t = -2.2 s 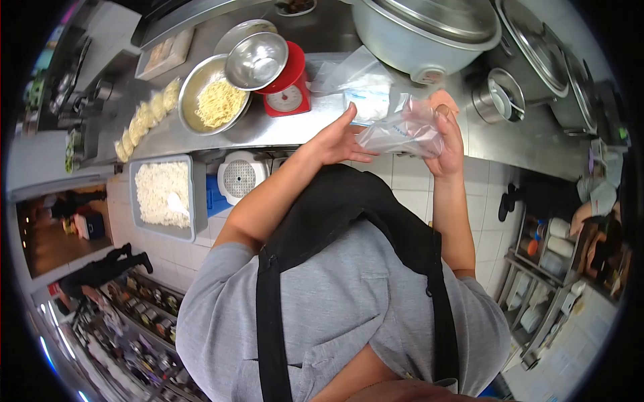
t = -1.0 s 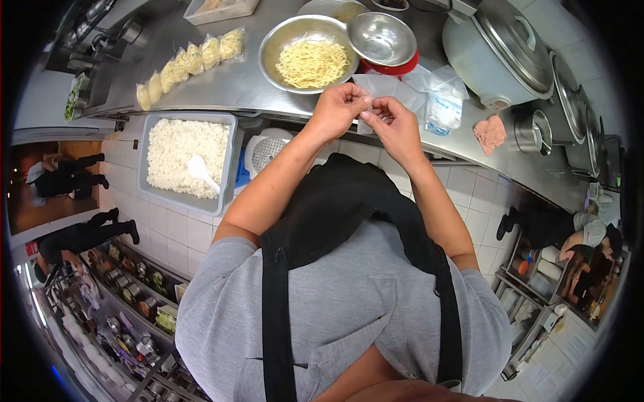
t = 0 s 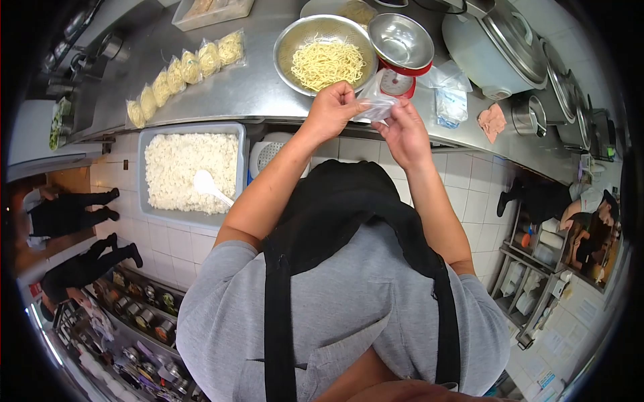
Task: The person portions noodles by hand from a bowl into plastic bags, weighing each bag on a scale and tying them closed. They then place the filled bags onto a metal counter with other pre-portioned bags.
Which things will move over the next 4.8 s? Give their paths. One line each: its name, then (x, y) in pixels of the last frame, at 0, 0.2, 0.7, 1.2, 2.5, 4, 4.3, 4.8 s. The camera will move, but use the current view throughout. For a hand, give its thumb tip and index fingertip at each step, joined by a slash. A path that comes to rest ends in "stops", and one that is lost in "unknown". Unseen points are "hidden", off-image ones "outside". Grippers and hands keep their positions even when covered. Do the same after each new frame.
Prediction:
clear plastic bag: (375, 100) (383, 111) (380, 121) (371, 123) (311, 86) (268, 55) stops
portion of yellow noodles: (327, 63) (327, 63) (327, 63) (327, 63) (327, 63) (316, 61) (314, 66) (318, 46)
left hand: (369, 103)/(351, 104) (372, 100)/(364, 103) (370, 102)/(372, 104) (371, 121)/(374, 109) (292, 97)/(302, 84) (286, 75)/(268, 60) stops
right hand: (390, 106)/(384, 101) (403, 114)/(396, 105) (395, 113)/(390, 112) (377, 117)/(375, 107) (325, 88)/(321, 81) (328, 57)/(328, 39) (318, 79)/(307, 53) (328, 39)/(321, 19)

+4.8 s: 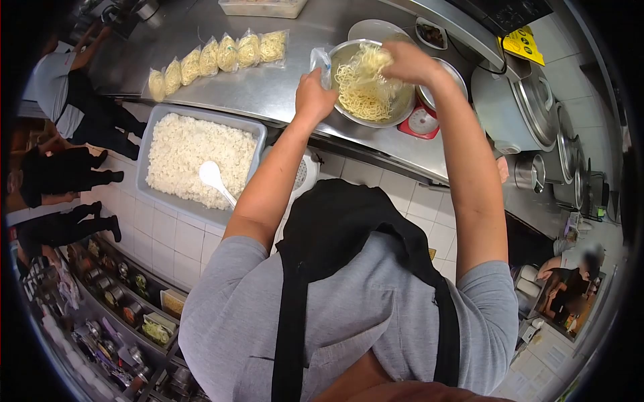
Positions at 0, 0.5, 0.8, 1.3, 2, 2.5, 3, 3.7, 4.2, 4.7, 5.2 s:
clear plastic bag: (321, 65) (322, 63) (323, 61) (355, 23) hidden hidden (375, 20) (359, 59) (345, 60) (330, 61) (335, 53)
portion of yellow noodles: (369, 72) (362, 82) (382, 43) (390, 40) (440, 35) (504, 28) (502, 55) (439, 90) stops
left hand: (335, 89)/(318, 70) (336, 89)/(319, 68) (335, 88)/(319, 66) (380, 68)/(355, 30) (365, 78)/(361, 78) (356, 83)/(352, 84) (371, 52)/(365, 29) (363, 90)/(350, 72) (351, 89)/(338, 74) (339, 87)/(324, 75) (342, 78)/(331, 69)
right hand: (384, 70)/(380, 48) (372, 77)/(368, 58) (396, 37)/(395, 23) (400, 28)/(398, 19) (453, 12)/(446, 3) unknown

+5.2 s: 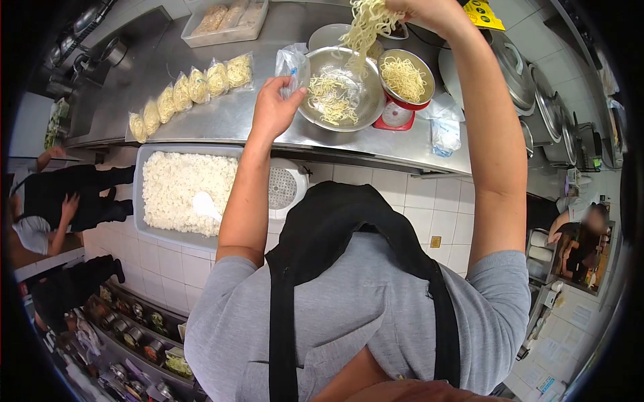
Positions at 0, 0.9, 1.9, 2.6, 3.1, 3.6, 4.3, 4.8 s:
clear plastic bag: (292, 67) (298, 69) (294, 72) (308, 58) (323, 56) (310, 57) (375, 63) (322, 21)
small steel bowl: (406, 77) (406, 77) (406, 77) (406, 77) (406, 77) (406, 77) (405, 84) (360, 28)
portion of yellow noodles: (404, 78) (404, 78) (404, 78) (404, 78) (404, 78) (404, 78) (404, 87) (359, 31)
left hand: (303, 90)/(292, 83) (309, 93)/(297, 84) (302, 96)/(287, 86) (316, 84)/(298, 73) (328, 82)/(310, 68) (315, 84)/(298, 69) (390, 79)/(386, 75) (343, 40)/(342, 39)
right hand: (389, 1)/outside outside (376, 29)/(368, 21) (393, 15)/(389, 7) (427, 21)/(421, 11) (440, 40)/(437, 33) (413, 87)/(404, 74) (401, 124)/(395, 123)

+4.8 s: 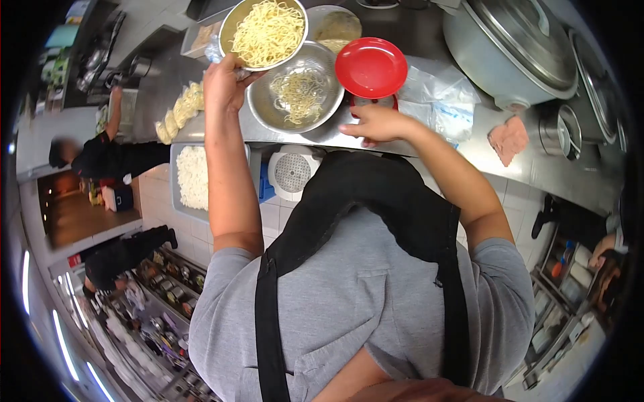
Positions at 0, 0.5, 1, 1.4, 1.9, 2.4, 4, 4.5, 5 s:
clear plastic bag: (213, 50) (257, 46) (323, 54) (283, 61) (252, 72) (220, 152) (224, 200) hidden hidden
small steel bowl: (264, 32) (312, 37) (369, 63) stops
large steel mixing bowl: (297, 87) (281, 89) (281, 81) stops
portion of yellow noodles: (268, 33) (314, 39) (370, 65) stops
spare clear plastic bags: (433, 83) (433, 83) (423, 82) (400, 72) (428, 60) (419, 91) (422, 82) stops
left hand: (240, 57)/(250, 51) (283, 59)/(291, 55) (342, 72)/(346, 67) (284, 64)/(281, 61) (254, 80)/(254, 73) (221, 157)/(223, 146) (226, 205)/(228, 197) unknown
right hand: (343, 123)/(354, 117) (306, 106)/(314, 115) (435, 81)/(435, 81) (422, 67)/(419, 67) (441, 40)/(441, 38) (384, 39)/(386, 31) unknown

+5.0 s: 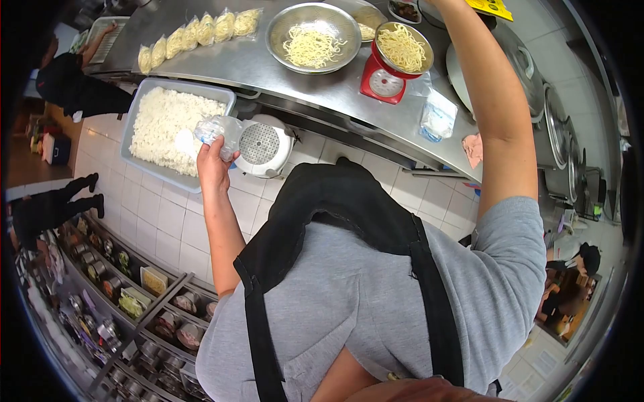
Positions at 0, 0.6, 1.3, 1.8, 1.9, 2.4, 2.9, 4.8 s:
clear plastic bag: hidden (236, 111) (235, 115) (239, 100) (240, 97) (245, 79) outside (214, 118)

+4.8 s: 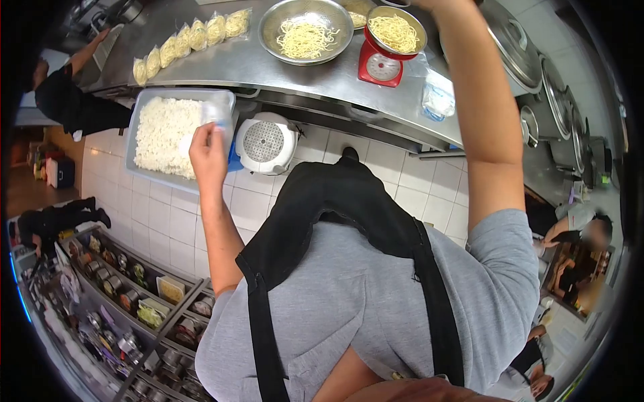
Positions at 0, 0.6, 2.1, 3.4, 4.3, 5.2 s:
clear plastic bag: (216, 116) (352, 90) (317, 13) outside outside outside
portion of yellow noodles: (393, 33) (393, 33) (393, 33) (390, 31) (412, 28) (408, 26)
left hand: (210, 127)/(217, 125) (339, 112)/(351, 92) (305, 30)/(308, 21) (368, 5)/(364, 7) (411, 14)/outside (396, 17)/(393, 18)
right hand: outside (348, 116)/(350, 113) (330, 29)/(326, 23) (383, 27)/(385, 19) (407, 16)/(401, 7) (412, 8)/(402, 9)

